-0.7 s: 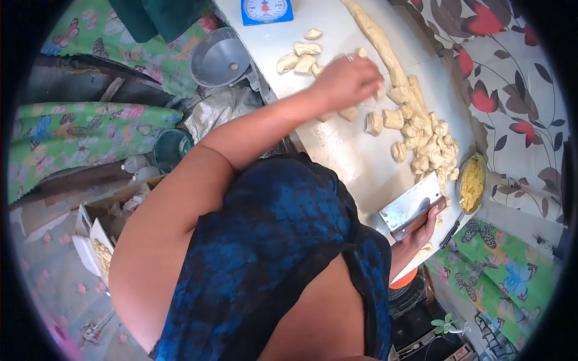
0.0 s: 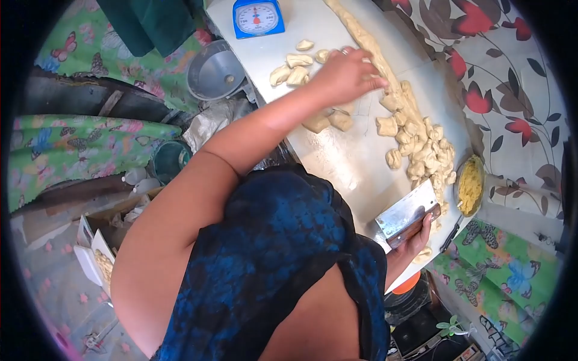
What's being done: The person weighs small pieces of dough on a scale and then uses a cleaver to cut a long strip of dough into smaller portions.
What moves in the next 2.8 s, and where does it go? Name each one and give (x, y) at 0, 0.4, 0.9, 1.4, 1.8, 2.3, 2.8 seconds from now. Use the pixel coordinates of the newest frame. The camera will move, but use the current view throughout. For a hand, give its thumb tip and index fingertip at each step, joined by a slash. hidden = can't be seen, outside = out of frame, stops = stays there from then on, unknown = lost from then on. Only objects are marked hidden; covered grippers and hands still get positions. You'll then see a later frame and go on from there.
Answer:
metal dough cleaver with wooden handle: (407, 214) (428, 244) (414, 277) (396, 276) (435, 273) (419, 244) (351, 187)
shorter thick strip of dough: hidden (397, 233) (397, 233) (426, 267) (399, 212) (362, 188) (330, 168)
left hand: (381, 89)/(375, 76) (372, 192)/(381, 181) (371, 227)/(387, 217) (418, 264)/(421, 249) (344, 178)/(357, 158) (327, 178)/(343, 149) (327, 174)/(337, 158)
right hand: (429, 215)/(425, 201) (449, 242)/(448, 213) (428, 272)/(427, 262) (416, 271)/(409, 264) (449, 281)/(455, 253) (442, 241)/(446, 230) (365, 172)/(383, 146)

